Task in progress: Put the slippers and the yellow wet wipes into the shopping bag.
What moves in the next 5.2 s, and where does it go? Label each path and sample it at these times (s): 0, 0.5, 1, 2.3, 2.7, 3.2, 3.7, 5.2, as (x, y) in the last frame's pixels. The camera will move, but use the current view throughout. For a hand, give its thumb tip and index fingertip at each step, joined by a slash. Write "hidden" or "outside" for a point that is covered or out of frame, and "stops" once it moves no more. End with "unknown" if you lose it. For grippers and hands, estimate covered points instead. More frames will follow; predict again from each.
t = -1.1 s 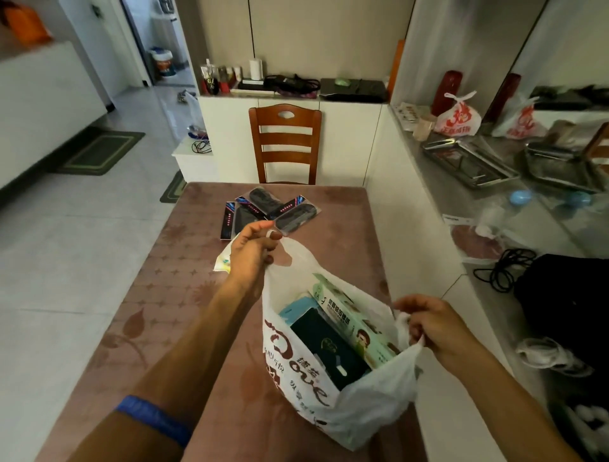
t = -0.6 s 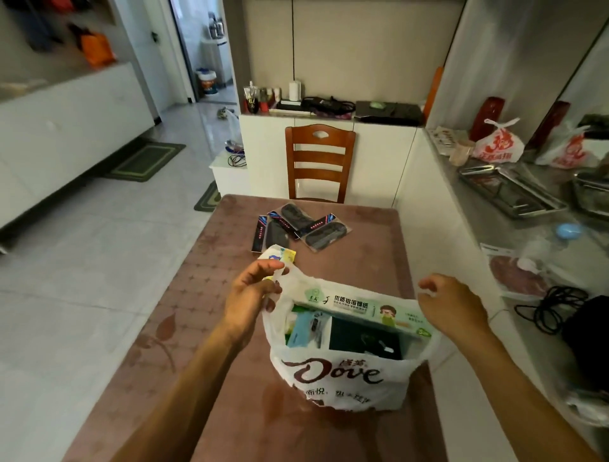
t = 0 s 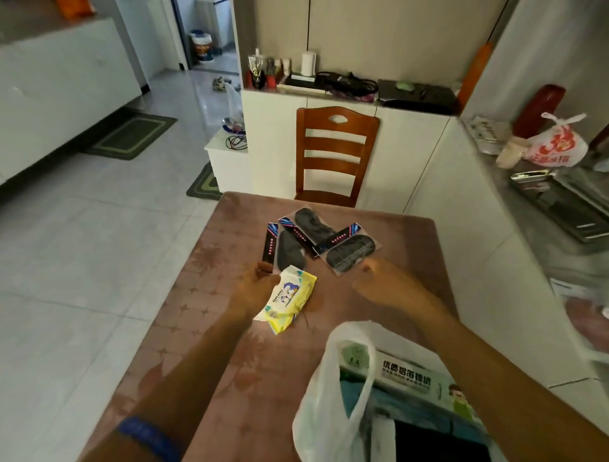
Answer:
yellow wet wipes pack: (286, 298) (286, 298) (286, 298) (286, 298) (286, 298) (303, 300) (397, 308) (498, 419)
black slippers in clear packet: (285, 249) (285, 249) (277, 245) (271, 239) (311, 243) (404, 245) (497, 382) hidden
black slippers in clear packet: (347, 250) (347, 250) (321, 261) (311, 247) hidden hidden hidden hidden
left hand: (280, 276)/(274, 272) (278, 248)/(268, 247) (272, 251)/(266, 253) (276, 249)/(271, 253) (307, 267)/(296, 262) (316, 307)/(305, 295) (401, 313)/(408, 294) (509, 454)/(480, 369)
right hand: (354, 280)/(354, 280) (356, 245)/(369, 264) (340, 240)/(354, 251) (315, 252)/(315, 254) (312, 258)/(314, 256) (407, 273)/(416, 259) (509, 415)/(508, 387) (457, 402)/(436, 363)

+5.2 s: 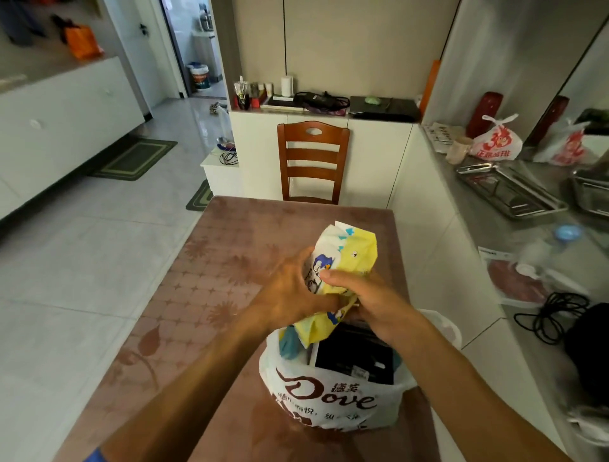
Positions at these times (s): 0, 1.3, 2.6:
white Dove plastic shopping bag: (338, 376) (343, 362) (309, 285)
yellow wet wipes pack: (336, 276) (295, 333) (295, 333)
left hand: (346, 299)/(336, 257) (271, 271)/(276, 263) (241, 245)/(239, 225)
right hand: (323, 277)/(319, 263) (430, 317)/(429, 333) (348, 256)/(364, 243)

